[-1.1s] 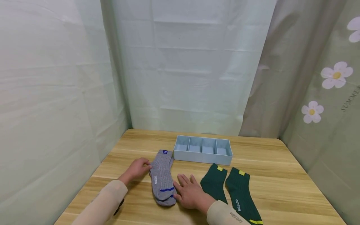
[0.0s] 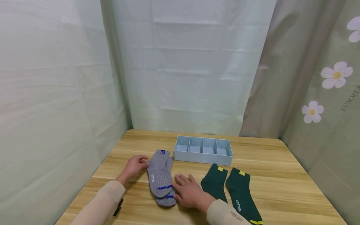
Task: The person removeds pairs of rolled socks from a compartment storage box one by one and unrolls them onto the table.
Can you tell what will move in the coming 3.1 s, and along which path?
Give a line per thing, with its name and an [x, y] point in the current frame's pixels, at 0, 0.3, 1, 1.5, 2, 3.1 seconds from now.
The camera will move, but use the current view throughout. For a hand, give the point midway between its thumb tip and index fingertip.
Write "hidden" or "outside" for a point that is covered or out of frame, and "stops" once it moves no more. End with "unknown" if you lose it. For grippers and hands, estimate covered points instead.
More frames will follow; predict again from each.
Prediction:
gray sock with blue stripe: [159, 173] [159, 173] [159, 173] [156, 173] [144, 171] [140, 178]
left hand: [141, 163] [142, 164] [142, 167] [138, 166] [126, 166] [139, 183]

